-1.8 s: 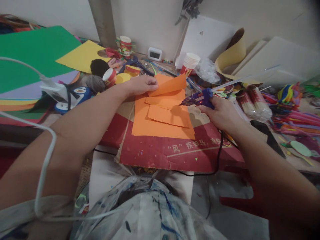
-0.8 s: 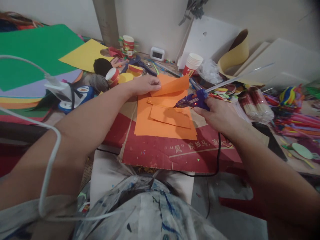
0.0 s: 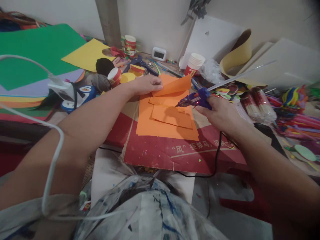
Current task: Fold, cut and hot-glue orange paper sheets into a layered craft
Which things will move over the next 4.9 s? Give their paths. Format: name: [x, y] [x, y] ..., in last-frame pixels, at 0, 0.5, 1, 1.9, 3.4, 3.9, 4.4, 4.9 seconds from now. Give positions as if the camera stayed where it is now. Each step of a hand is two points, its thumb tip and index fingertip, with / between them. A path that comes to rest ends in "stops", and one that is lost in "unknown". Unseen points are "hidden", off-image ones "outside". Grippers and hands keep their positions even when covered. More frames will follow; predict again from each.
blue hot glue gun: [199, 99] [170, 91] [169, 90] [199, 101] [212, 102] [265, 114] [257, 123] [250, 131]
folded orange paper piece: [171, 89] [169, 83] [168, 82] [171, 89] [172, 88] [171, 89] [174, 92] [174, 92]
right hand: [195, 107]/[199, 110] [170, 100]/[170, 99] [169, 100]/[168, 99] [195, 110]/[201, 113] [206, 110]/[210, 114] [250, 118]/[259, 119] unknown

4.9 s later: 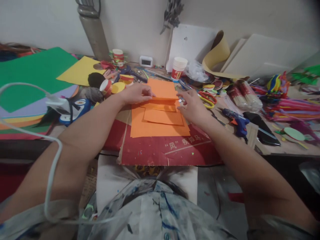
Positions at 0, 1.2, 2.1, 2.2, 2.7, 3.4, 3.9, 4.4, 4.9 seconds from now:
left hand: [151, 99]/[149, 100] [142, 101]/[143, 100] [140, 102]/[141, 102] [140, 103]/[141, 103] [140, 103]/[141, 104] [140, 105]/[140, 106] stops
right hand: [179, 107]/[176, 98] [176, 106]/[171, 107] [176, 110]/[172, 111] [176, 111]/[173, 111] [177, 111]/[173, 113] [177, 112]/[174, 115] stops

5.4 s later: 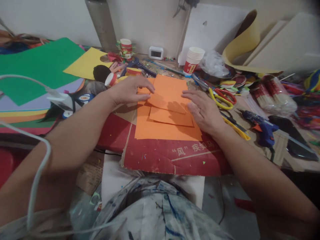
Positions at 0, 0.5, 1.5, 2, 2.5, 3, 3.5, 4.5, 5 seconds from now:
folded orange paper piece: [169, 94] [169, 93] [167, 93] [153, 95] [148, 94] [149, 92] [162, 95] stops
left hand: [151, 99]/[155, 96] [153, 115]/[162, 109] [150, 74]/[150, 86] [129, 61]/[137, 67] [124, 60]/[132, 62] [130, 62]/[136, 63] [159, 101]/[161, 91] [162, 110]/[161, 89] [159, 109]/[162, 93]
right hand: [187, 104]/[178, 98] [172, 124]/[163, 108] [157, 99]/[162, 86] [138, 87]/[146, 72] [141, 73]/[145, 63] [151, 65]/[154, 53] [158, 95]/[161, 78] [163, 116]/[163, 101] [150, 102]/[154, 87]

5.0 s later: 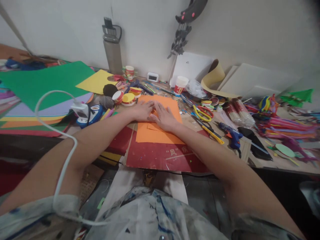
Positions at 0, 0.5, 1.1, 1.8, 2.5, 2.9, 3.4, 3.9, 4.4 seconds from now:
folded orange paper piece: [159, 110] [161, 111] [165, 106] [167, 93] [165, 90] [162, 106] [160, 116] [160, 116] [163, 108]
left hand: [155, 120]/[157, 107] [154, 107]/[151, 100] [152, 109]/[150, 97] [146, 92]/[142, 89] [147, 79]/[146, 79] [159, 89]/[159, 86] [163, 100]/[167, 97] [158, 102]/[160, 100] [155, 110]/[161, 105]
right hand: [148, 114]/[152, 102] [167, 106]/[173, 96] [174, 103]/[176, 91] [181, 93]/[186, 89] unknown

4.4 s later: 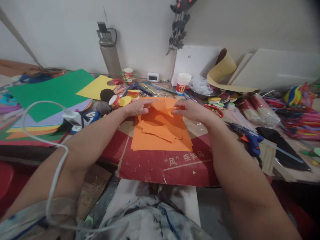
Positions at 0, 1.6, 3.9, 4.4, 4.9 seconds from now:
blue hot glue gun: [250, 138] [250, 138] [254, 158] [205, 28] [186, 101]
folded orange paper piece: [162, 110] [169, 103] [167, 111] [162, 100] [161, 100]
left hand: [153, 113]/[161, 106] [162, 106]/[161, 102] [158, 104]/[158, 105] [158, 95]/[158, 97] [155, 95]/[156, 93]
right hand: [172, 113]/[174, 114] [157, 121]/[156, 114] [237, 185]/[239, 193] [184, 49]/[190, 42] [185, 108]/[186, 100]

